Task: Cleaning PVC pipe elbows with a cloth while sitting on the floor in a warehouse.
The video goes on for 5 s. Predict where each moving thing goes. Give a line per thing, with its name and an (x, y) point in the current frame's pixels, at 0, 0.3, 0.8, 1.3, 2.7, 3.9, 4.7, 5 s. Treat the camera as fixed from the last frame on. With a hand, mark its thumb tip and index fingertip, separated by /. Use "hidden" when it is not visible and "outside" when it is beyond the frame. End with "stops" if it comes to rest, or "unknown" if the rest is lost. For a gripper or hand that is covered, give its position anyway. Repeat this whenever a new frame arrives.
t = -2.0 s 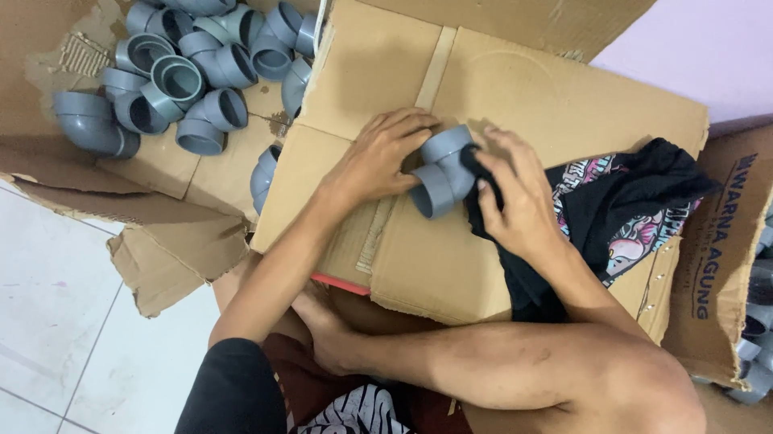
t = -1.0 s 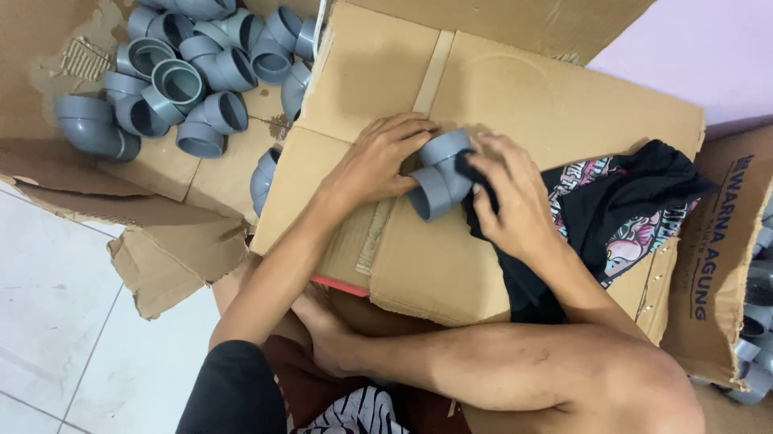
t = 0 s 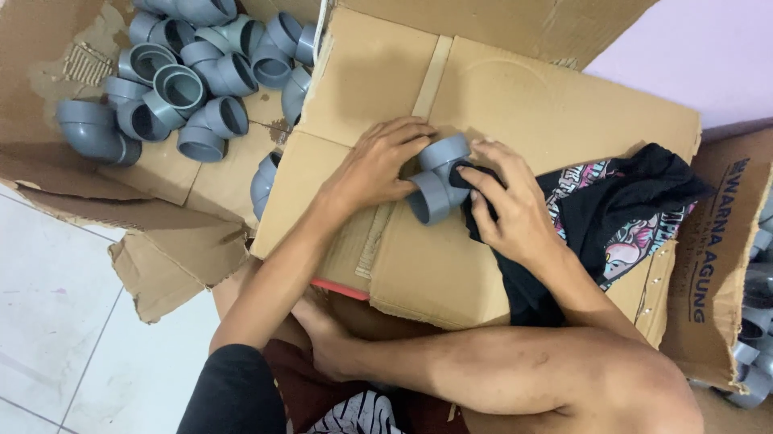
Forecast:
left hand: (411, 177)/(429, 148) (412, 178)/(431, 149) (413, 178)/(429, 146) (409, 175)/(429, 149) (423, 185)/(444, 165) (423, 181)/(443, 161) (432, 177)/(434, 151) (440, 182)/(435, 156)
right hand: (475, 188)/(459, 170) (477, 182)/(475, 159) (479, 182)/(479, 170) (458, 219)/(457, 212) (457, 205)/(454, 188) (444, 223)/(439, 180) (463, 197)/(475, 174) (467, 206)/(466, 161)

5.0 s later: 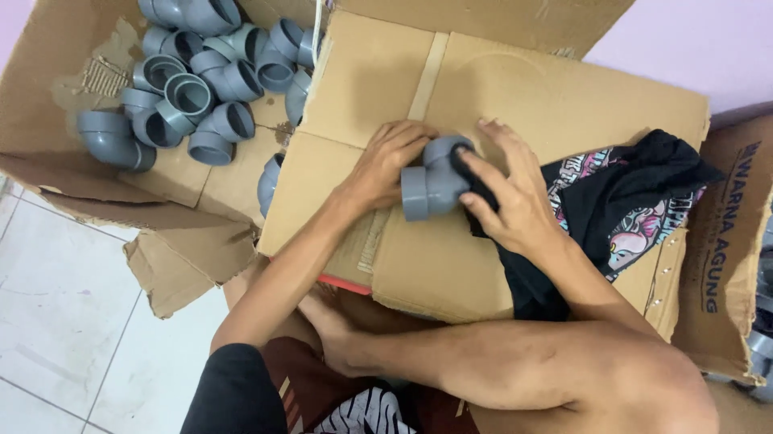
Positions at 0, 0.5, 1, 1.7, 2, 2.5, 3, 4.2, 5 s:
gray PVC pipe elbow: (437, 178) (436, 163) (442, 179) (437, 173) (437, 175) (441, 179) (440, 182) (443, 183) (438, 158)
left hand: (437, 174)/(433, 148) (434, 160)/(434, 142) (433, 170)/(437, 149) (421, 162)/(431, 154) (424, 159)/(424, 157) (441, 168)/(430, 155) (433, 164)/(432, 153) (445, 173)/(443, 153) (427, 154)/(425, 132)
right hand: (461, 196)/(459, 152) (432, 237)/(430, 208) (443, 220)/(443, 179) (451, 205)/(448, 170) (445, 209)/(443, 173) (465, 189)/(466, 148) (461, 189)/(463, 139) (448, 204)/(450, 176) (472, 175)/(475, 143)

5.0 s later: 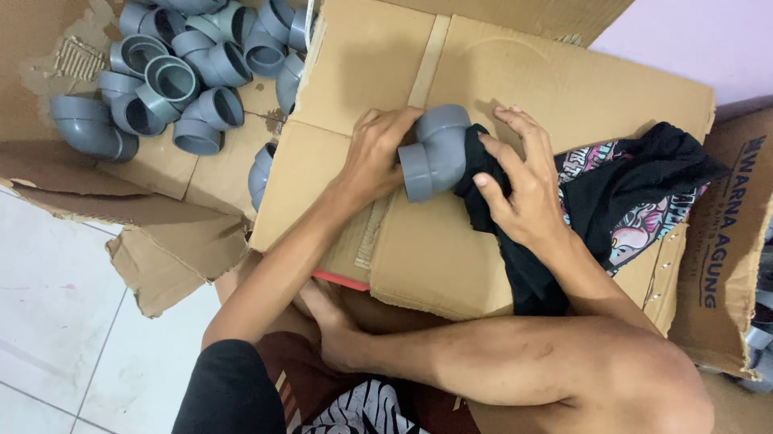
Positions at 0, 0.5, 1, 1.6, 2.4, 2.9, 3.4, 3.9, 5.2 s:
gray PVC pipe elbow: (438, 152) (432, 140) (439, 174) (440, 174) (440, 163) (433, 151) (432, 147) (440, 168) (422, 134)
left hand: (426, 148)/(425, 124) (413, 141)/(411, 122) (430, 159)/(428, 146) (420, 156)/(426, 151) (430, 152)/(425, 136) (413, 136)/(410, 131) (409, 132)/(412, 128) (423, 143)/(426, 142) (410, 129)/(405, 123)
right hand: (476, 171)/(478, 137) (448, 206)/(444, 167) (445, 200)/(442, 164) (458, 196)/(449, 155) (472, 171)/(480, 142) (463, 190)/(474, 162) (446, 217)/(446, 181) (461, 183)/(472, 156) (447, 202)/(457, 156)

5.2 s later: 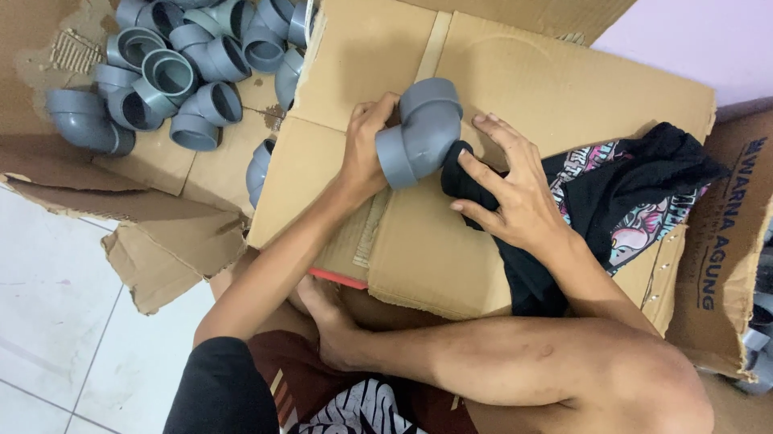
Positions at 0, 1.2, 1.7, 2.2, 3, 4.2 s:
gray PVC pipe elbow: (423, 133) (439, 161) (439, 153) (437, 151) (444, 172) (444, 165)
left hand: (410, 127)/(406, 121) (424, 138)/(427, 130) (426, 145)/(421, 130) (422, 141)/(419, 135) (432, 155)/(435, 145) (434, 152)/(428, 137)
right hand: (447, 201)/(457, 155) (469, 175)/(480, 148) (467, 180)/(481, 137) (466, 178)/(470, 130) (451, 197)/(446, 159) (475, 169)/(482, 123)

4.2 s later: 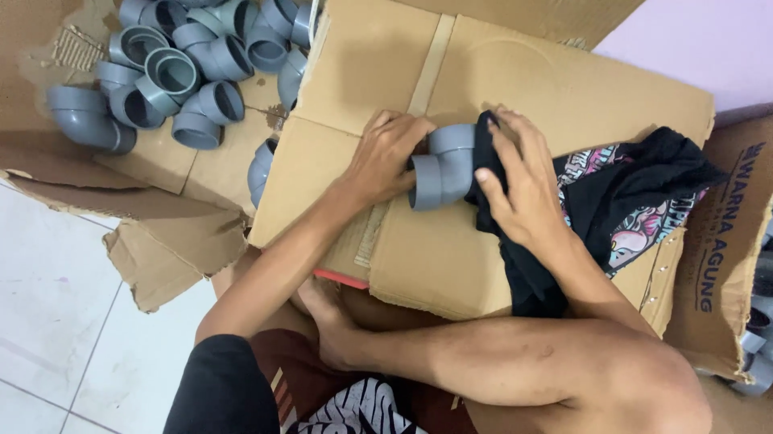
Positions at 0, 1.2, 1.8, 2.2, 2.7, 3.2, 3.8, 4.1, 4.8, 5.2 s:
gray PVC pipe elbow: (446, 166) (445, 168) (442, 146) (441, 146) (442, 165) (443, 163) (441, 147) (440, 149) (442, 160) (445, 171)
left hand: (436, 153)/(430, 138) (438, 155)/(433, 135) (431, 143)/(420, 123) (428, 142)/(419, 124) (439, 156)/(433, 133) (432, 150)/(431, 131) (427, 139)/(421, 121) (427, 138)/(422, 121) (439, 150)/(432, 128) (444, 157)/(438, 142)
right hand: (477, 170)/(484, 125) (463, 185)/(469, 155) (473, 185)/(481, 173) (446, 204)/(457, 195) (451, 191)/(460, 174) (479, 162)/(485, 154) (469, 172)/(482, 175) (465, 180)/(479, 183) (444, 211)/(457, 199) (450, 195)/(462, 170)

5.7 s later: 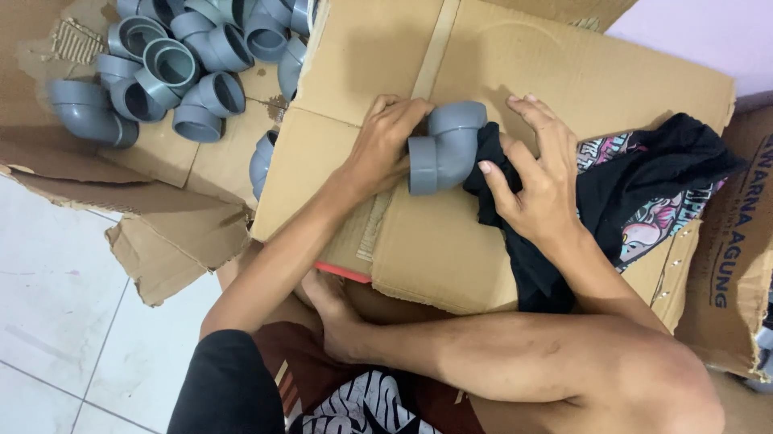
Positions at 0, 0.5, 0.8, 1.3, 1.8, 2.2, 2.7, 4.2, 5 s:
gray PVC pipe elbow: (448, 147) (444, 138) (446, 142) (447, 162) (447, 150) (447, 144) (445, 143) (447, 144) (450, 164)
left hand: (441, 140)/(434, 121) (431, 128)/(426, 116) (435, 134)/(429, 113) (450, 153)/(444, 128) (439, 143)/(432, 120) (435, 137)/(430, 114) (431, 136)/(424, 114) (443, 133)/(434, 118) (449, 149)/(445, 132)
right hand: (480, 159)/(497, 145) (467, 172)/(487, 174) (450, 194)/(468, 189) (450, 196)/(462, 167) (486, 155)/(504, 160) (479, 162)/(494, 167) (464, 178)/(483, 181) (482, 158)/(494, 164) (460, 184)/(468, 170)

